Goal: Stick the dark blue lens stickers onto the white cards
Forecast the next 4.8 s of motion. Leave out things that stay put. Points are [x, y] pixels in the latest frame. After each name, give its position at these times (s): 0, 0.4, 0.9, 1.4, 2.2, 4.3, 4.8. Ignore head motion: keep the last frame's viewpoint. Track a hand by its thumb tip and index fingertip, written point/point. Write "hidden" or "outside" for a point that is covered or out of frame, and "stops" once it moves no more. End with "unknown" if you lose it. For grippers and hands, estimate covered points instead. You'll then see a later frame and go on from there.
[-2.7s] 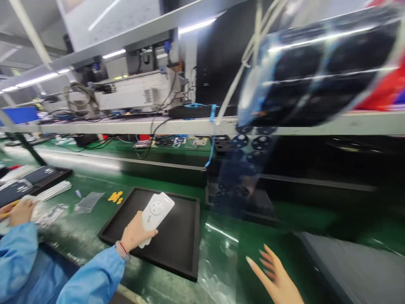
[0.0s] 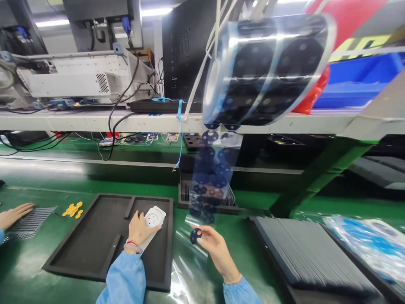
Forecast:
white card: [147, 228] [147, 224] [193, 256] [193, 254] [191, 255] hidden [181, 252]
left hand: [158, 225]/[145, 213] [161, 215]/[150, 204] [201, 243]/[184, 227] [196, 246]/[185, 225] [196, 246]/[185, 225] unknown
right hand: [198, 238]/[197, 229] [204, 229]/[205, 226] [195, 234]/[197, 236] stops

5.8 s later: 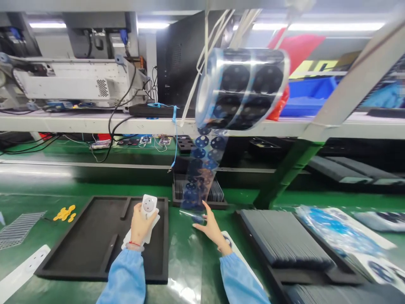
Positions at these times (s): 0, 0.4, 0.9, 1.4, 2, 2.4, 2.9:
white card: [144, 220] [167, 234] [168, 228] [179, 239] [187, 249] stops
dark blue lens sticker: hidden [195, 222] [191, 219] [189, 227] stops
left hand: [155, 210]/[146, 204] [168, 221]/[178, 215] [167, 214]/[175, 212] [182, 223]/[173, 217] [186, 235]/[182, 220] [186, 237]/[182, 220] [183, 231]/[181, 220]
right hand: [198, 222]/[203, 203] [195, 224]/[193, 213] [198, 227]/[185, 222] [190, 222]/[190, 219] [187, 225]/[189, 224] stops

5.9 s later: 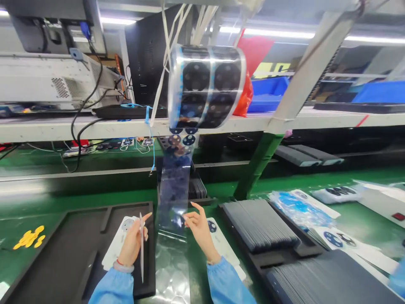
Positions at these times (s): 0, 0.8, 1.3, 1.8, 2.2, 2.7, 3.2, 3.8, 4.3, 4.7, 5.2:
white card: hidden [143, 262] [145, 256] [158, 253] [167, 251] [171, 253] [172, 253] [171, 254] [171, 255] [172, 253] [169, 250]
dark blue lens sticker: hidden [174, 232] [169, 246] [165, 235] [165, 234] [169, 234] [170, 234] [169, 234] [169, 235] [169, 235] [172, 233]
right hand: [184, 217]/[191, 206] [178, 244]/[169, 240] [178, 250]/[172, 256] [170, 230]/[175, 229] [171, 232]/[174, 232] [173, 232]/[176, 233] [174, 232]/[176, 234] [174, 233]/[177, 235] [173, 234]/[176, 235] [174, 233]/[176, 235] [177, 233]/[180, 237]

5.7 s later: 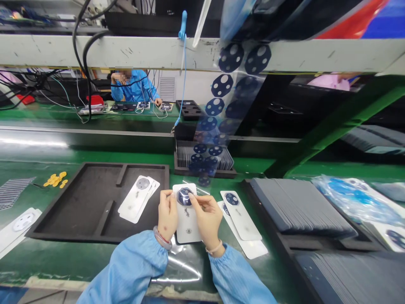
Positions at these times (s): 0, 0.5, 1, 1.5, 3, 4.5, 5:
white card: [187, 214] [187, 213] [187, 213] [185, 213] [189, 213] [252, 225] [252, 225]
white card: [136, 199] [136, 199] [136, 199] [136, 199] [136, 199] [137, 193] [179, 221]
dark blue lens sticker: [185, 197] [185, 197] [185, 197] [185, 197] [189, 195] [240, 206] [240, 206]
dark blue lens sticker: hidden hidden hidden hidden hidden [204, 179] [211, 188]
roll of clear sticker film: [225, 110] [225, 110] [225, 110] [225, 110] [225, 110] [221, 109] [238, 105]
left hand: [174, 192]/[174, 195] [174, 194]/[175, 196] [175, 193]/[175, 195] [178, 194]/[176, 195] [184, 196]/[176, 192] [153, 180]/[145, 175] [186, 203]/[190, 187]
right hand: [191, 196]/[194, 199] [190, 197]/[192, 199] [190, 196]/[192, 199] [189, 197]/[191, 200] [194, 193]/[192, 182] [206, 190]/[210, 168] [219, 201]/[209, 191]

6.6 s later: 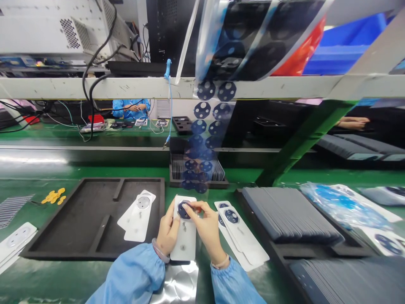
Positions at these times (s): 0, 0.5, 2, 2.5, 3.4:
white card: [184, 229] [184, 229] [184, 230] [190, 228] [209, 224]
dark blue lens sticker: [185, 209] [185, 210] [184, 209] [187, 209] [203, 200]
left hand: [179, 213]/[177, 196] [178, 213]/[177, 196] [179, 211]/[176, 199] [189, 214]/[178, 201] [162, 194]/[161, 196]
right hand: [186, 206]/[188, 206] [186, 205]/[188, 205] [183, 205]/[184, 206] [184, 202]/[187, 194] [207, 197]/[204, 200]

